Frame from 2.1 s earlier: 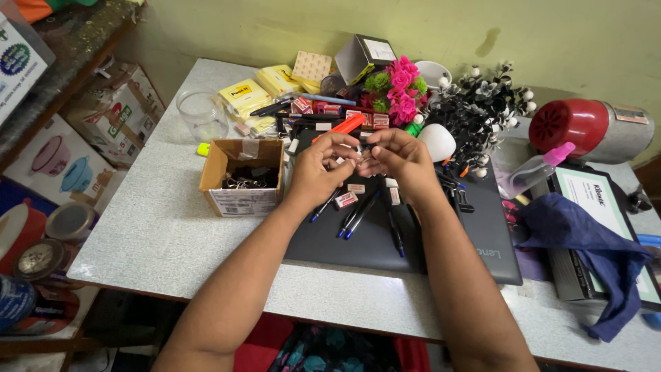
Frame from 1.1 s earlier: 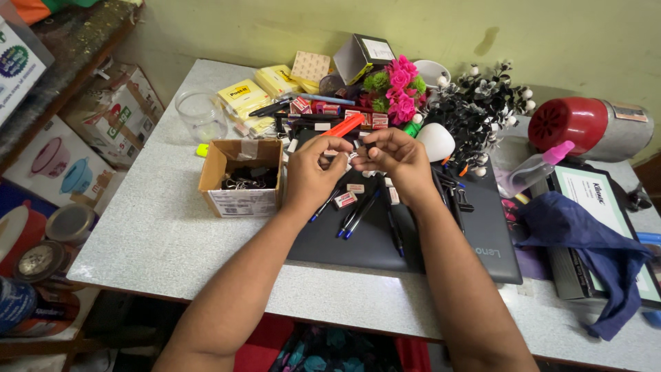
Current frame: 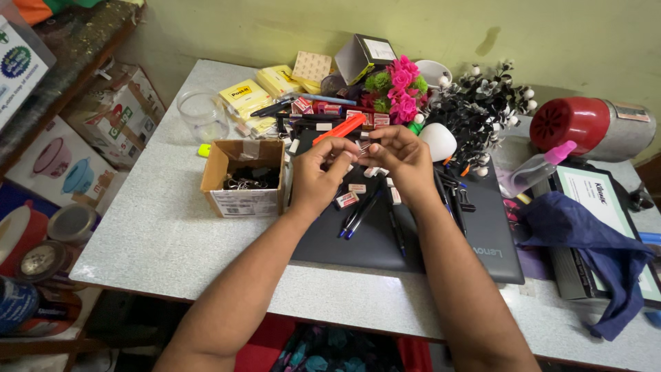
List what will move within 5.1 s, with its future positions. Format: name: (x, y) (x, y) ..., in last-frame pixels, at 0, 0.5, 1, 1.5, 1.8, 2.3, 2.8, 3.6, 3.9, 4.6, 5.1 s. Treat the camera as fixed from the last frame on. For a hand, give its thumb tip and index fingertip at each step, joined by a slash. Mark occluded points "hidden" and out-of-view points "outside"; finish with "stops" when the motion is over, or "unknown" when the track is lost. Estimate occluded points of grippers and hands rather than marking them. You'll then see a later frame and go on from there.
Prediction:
left hand: (349, 154)/(354, 151) (357, 156)/(353, 150) (350, 154)/(357, 154) (353, 152)/(352, 134) (354, 155)/(348, 132) (349, 151)/(346, 137) (354, 150)/(351, 147) (348, 144)/(351, 137) (344, 142)/(348, 134) (337, 146)/(342, 128) (351, 154)/(357, 145)
right hand: (372, 147)/(372, 136) (373, 147)/(372, 136) (374, 147)/(370, 135) (363, 152)/(358, 129) (360, 158)/(358, 124) (356, 160)/(359, 132) (365, 147)/(364, 130) (360, 157)/(359, 134) (363, 159)/(360, 135) (370, 149)/(368, 132) (374, 146)/(369, 130)

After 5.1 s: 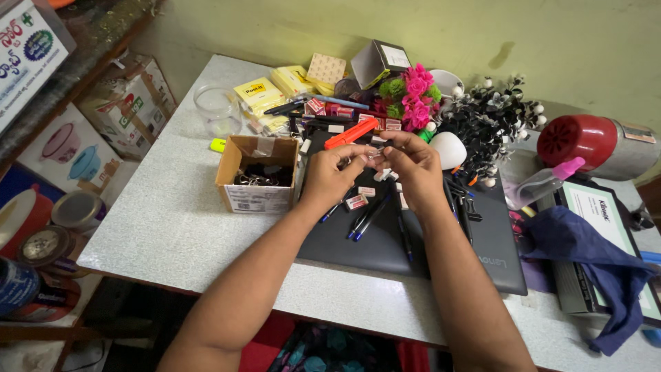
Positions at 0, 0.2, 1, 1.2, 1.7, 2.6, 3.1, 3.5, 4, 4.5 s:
black binder clip: (377, 155) (379, 156) (379, 151) (375, 156) (372, 155) (367, 157) (363, 156) (375, 151) (259, 162) hidden
left hand: (365, 157)/(372, 150) (366, 160)/(371, 151) (362, 156)/(363, 145) (367, 158)/(369, 148) (372, 159)/(365, 155) (361, 153)/(361, 145) (356, 153)/(354, 141) (340, 150)/(338, 137) (328, 153)/(347, 147) (344, 151)/(346, 140)
right hand: (388, 152)/(384, 136) (388, 152)/(384, 136) (387, 153)/(382, 141) (379, 157)/(375, 147) (374, 160)/(374, 149) (371, 165)/(369, 149) (365, 165)/(365, 146) (377, 155)/(379, 135) (285, 176)/(266, 162) (345, 164)/(340, 146)

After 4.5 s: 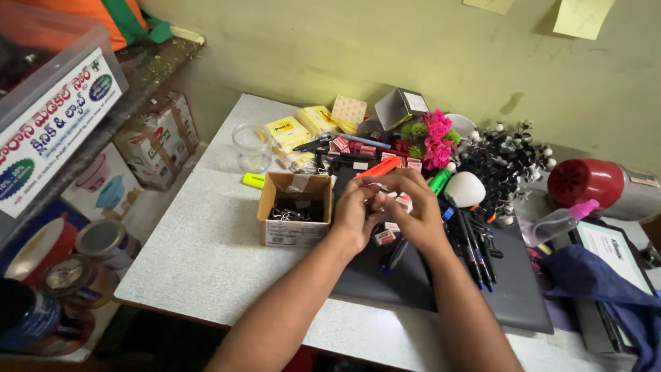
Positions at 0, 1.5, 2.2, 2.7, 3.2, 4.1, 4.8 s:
black binder clip: (372, 203) (383, 194) (388, 193) (398, 196) (395, 191) hidden hidden
left hand: (372, 188)/(373, 178) (380, 181)/(387, 183) (384, 188)/(386, 182) (394, 194)/(389, 178) (386, 185)/(387, 182) (398, 201)/(393, 192) (402, 227)/(402, 210)
right hand: (380, 202)/(376, 186) (411, 181)/(412, 184) (398, 180)/(403, 170) (409, 193)/(408, 179) (407, 193)/(405, 185) (389, 192)/(391, 184) (410, 182)/(406, 169)

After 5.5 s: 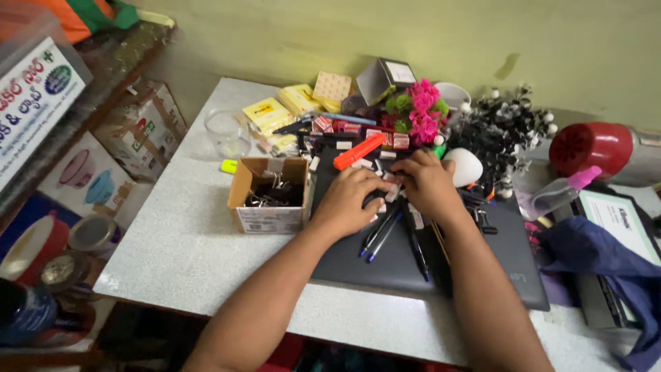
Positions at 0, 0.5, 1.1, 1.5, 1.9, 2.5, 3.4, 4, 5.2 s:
black binder clip: hidden hidden hidden hidden (413, 203) (398, 177) (393, 184) (403, 174) hidden
left hand: (380, 204)/(389, 188) (382, 203)/(388, 183) (384, 189)/(388, 177) (367, 177)/(367, 177) (356, 182)/(367, 174) (378, 183)/(373, 161) (393, 200)/(396, 160) (376, 172)/(373, 176) (387, 205)/(381, 167)
right hand: (403, 181)/(395, 170) (403, 177)/(392, 157) (396, 175)/(393, 151) (425, 192)/(423, 181) (420, 213)/(413, 196) (409, 182)/(399, 170) (404, 181)/(398, 169) (415, 175)/(406, 161) (325, 202)/(310, 184)

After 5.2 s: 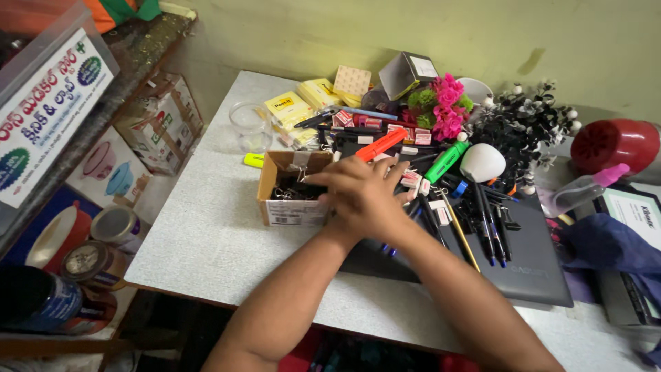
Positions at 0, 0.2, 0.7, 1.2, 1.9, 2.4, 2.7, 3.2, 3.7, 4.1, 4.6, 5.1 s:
left hand: (404, 198)/(398, 160) (395, 196)/(398, 167) (396, 188)/(398, 174) (391, 182)/(392, 172) (405, 180)/(401, 172) (396, 174)/(396, 169) (390, 167)/(396, 169) (388, 165)/(390, 157) (398, 178)/(405, 173) (400, 181)/(405, 177) (389, 171)/(397, 171) (404, 179)/(400, 177)
right hand: (345, 194)/(331, 177) (406, 166)/(396, 149) (418, 182)/(404, 167) (429, 174)/(418, 164) (417, 169)/(417, 163) (425, 165)/(414, 162) (410, 179)/(407, 167) (421, 176)/(423, 169) (419, 180)/(425, 176) (420, 180)/(426, 179) (413, 181)/(420, 175) (418, 179)/(417, 163)

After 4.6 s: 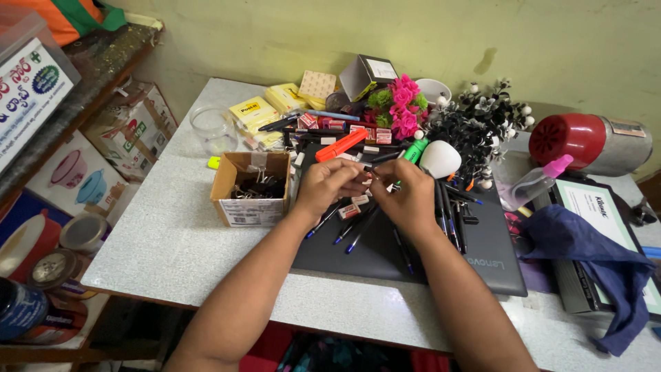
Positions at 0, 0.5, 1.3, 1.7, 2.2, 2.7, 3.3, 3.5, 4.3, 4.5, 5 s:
black binder clip: (371, 176) (371, 173) (367, 171) (368, 173) (372, 162) hidden hidden hidden hidden hidden hidden
green highlighter: (414, 153) (414, 153) (414, 153) (414, 153) (414, 153) (414, 153) (414, 153) (414, 153) (414, 153) (407, 164) (400, 159)
black pen with blue tip: (402, 246) (402, 246) (402, 246) (402, 246) (402, 246) (402, 246) (402, 246) (402, 246) (402, 246) (393, 232) (385, 218)
left hand: (354, 169)/(362, 170) (367, 177)/(365, 175) (367, 180)/(364, 179) (366, 169)/(361, 167) (352, 160)/(359, 157) (356, 172)/(349, 154) (349, 156)/(347, 149) (341, 154)/(340, 146) (385, 235)/(388, 201) (373, 220)/(376, 199) (358, 198)/(367, 185)
right hand: (376, 179)/(382, 173) (379, 176)/(377, 161) (373, 175)/(370, 160) (374, 175)/(371, 167) (394, 165)/(389, 155) (336, 184)/(331, 173) (358, 150)/(357, 135) (351, 155)/(347, 144) (415, 174)/(408, 164) (408, 193)/(403, 183) (387, 198)/(389, 181)

